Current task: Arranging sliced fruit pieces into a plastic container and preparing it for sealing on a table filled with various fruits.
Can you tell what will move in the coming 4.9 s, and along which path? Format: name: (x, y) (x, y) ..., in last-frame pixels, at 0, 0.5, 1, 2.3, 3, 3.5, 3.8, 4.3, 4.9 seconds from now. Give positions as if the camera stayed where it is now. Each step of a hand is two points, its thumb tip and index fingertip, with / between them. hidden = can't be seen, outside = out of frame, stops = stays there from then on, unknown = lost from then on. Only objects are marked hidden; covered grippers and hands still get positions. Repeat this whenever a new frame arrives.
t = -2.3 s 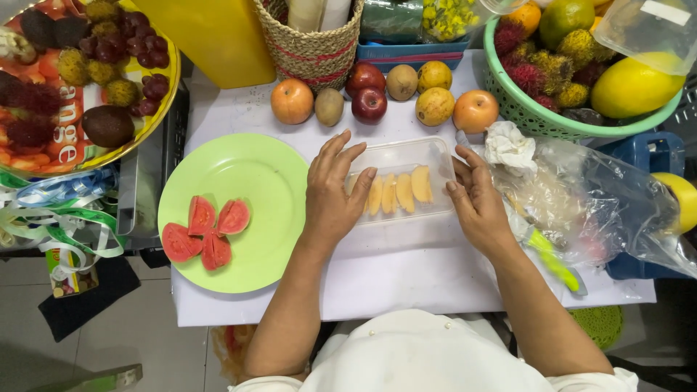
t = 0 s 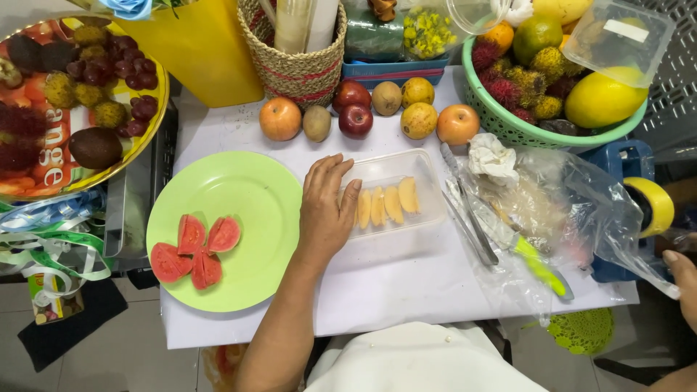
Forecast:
clear plastic bag: (566, 212) (567, 214) (569, 217) (525, 205) (521, 208) (522, 208) (530, 203) (520, 203) (532, 202)

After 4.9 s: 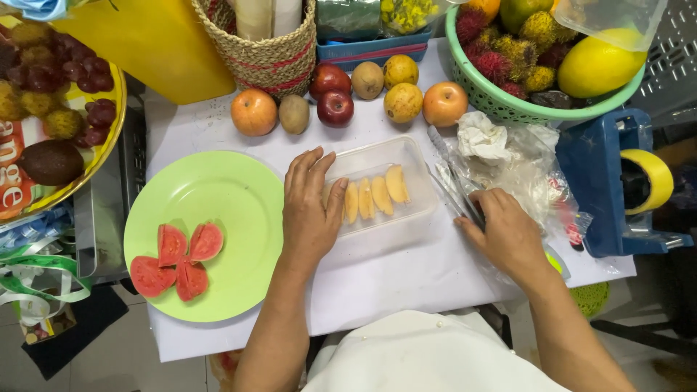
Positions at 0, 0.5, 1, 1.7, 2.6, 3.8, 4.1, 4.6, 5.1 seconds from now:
clear plastic bag: (525, 183) (525, 183) (525, 183) (512, 185) (518, 196) (509, 202) (510, 201) (506, 201) (502, 198)
metal tongs: (455, 187) (460, 177) (453, 197) stops
wooden-handled knife: hidden hidden hidden hidden hidden (608, 248) (671, 227) (544, 207) (543, 196)
left hand: (341, 178)/(333, 156) (340, 177)/(333, 155) (341, 177)/(333, 156) (342, 181)/(330, 156) (474, 262)/(485, 252) (476, 275)/(488, 240) (481, 278)/(492, 239) (482, 276)/(493, 237) (453, 255)/(461, 223)
right hand: (459, 221)/(474, 198) (483, 213)/(484, 201) (468, 222)/(467, 208) (515, 204)/(524, 178) (551, 240)/(547, 220) (645, 272)/(644, 261) (682, 272)/(687, 258) (549, 232)/(557, 227) (572, 220)/(562, 205)

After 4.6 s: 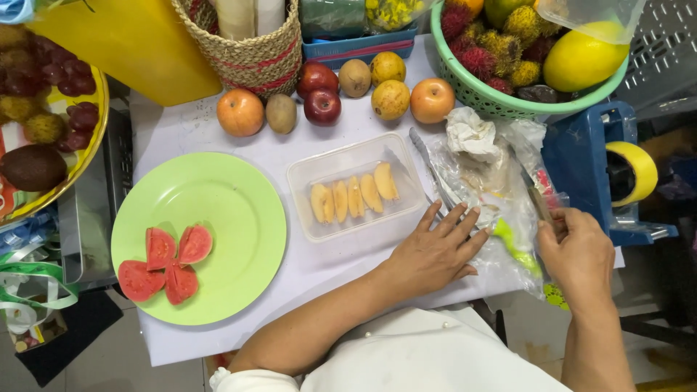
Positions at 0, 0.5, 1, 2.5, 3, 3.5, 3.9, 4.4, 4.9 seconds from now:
left hand: (476, 270)/(487, 230) (446, 249)/(452, 217) (307, 177)/(294, 149) (286, 166)/(288, 152) (287, 169)/(296, 161) (288, 173)/(295, 165) stops
right hand: (543, 224)/(550, 219) (564, 212)/(555, 197) (530, 221)/(518, 208) unknown

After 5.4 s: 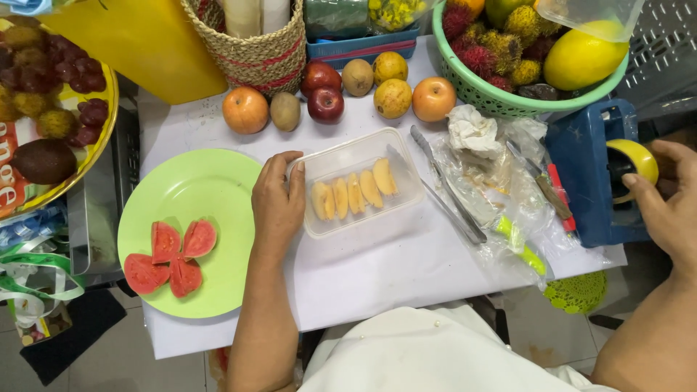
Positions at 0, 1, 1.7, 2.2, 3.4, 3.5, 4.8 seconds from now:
strip of clear tape: hidden hidden hidden (636, 203) (660, 213) (661, 215) (653, 217)
right hand: (628, 178)/(655, 143) (633, 167)/(652, 148) (645, 170)/(647, 158) (640, 205)/(642, 201) (694, 222)/(683, 228) (692, 224)/(686, 228) (662, 228)/(654, 228)

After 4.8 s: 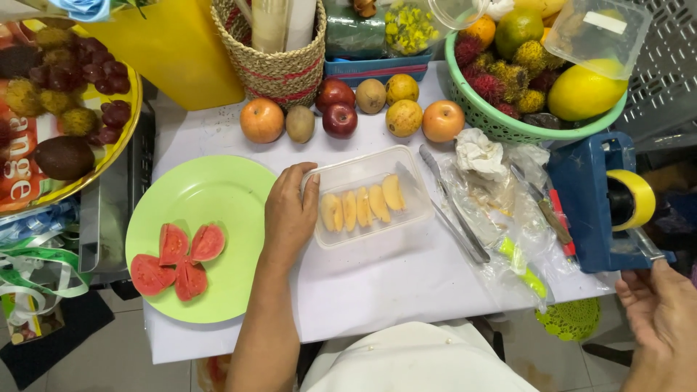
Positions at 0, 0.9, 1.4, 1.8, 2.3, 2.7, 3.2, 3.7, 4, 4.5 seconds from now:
right hand: (656, 258)/(648, 257) (653, 260)/(657, 266) (669, 244)/(670, 240) (652, 245)/(654, 243) (665, 240)/(662, 238) (665, 254)/(678, 242) (663, 262)/(679, 254) (659, 266)/(676, 260) (657, 264)/(674, 258) (649, 262)/(648, 267)

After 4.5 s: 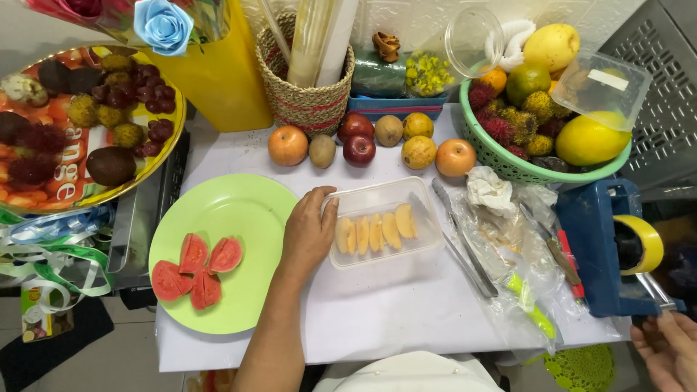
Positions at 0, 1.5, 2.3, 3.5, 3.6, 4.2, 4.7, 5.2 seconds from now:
strip of clear tape: (656, 292) (656, 293) hidden (458, 199) (460, 197) (456, 198) (439, 194) (437, 194)
right hand: (660, 309)/(659, 315) (661, 312)/(664, 318) outside/(690, 333) (467, 191)/(468, 191) (469, 191)/(469, 192) (461, 191)/(456, 190) (447, 195)/(443, 183) (442, 198)/(441, 183)

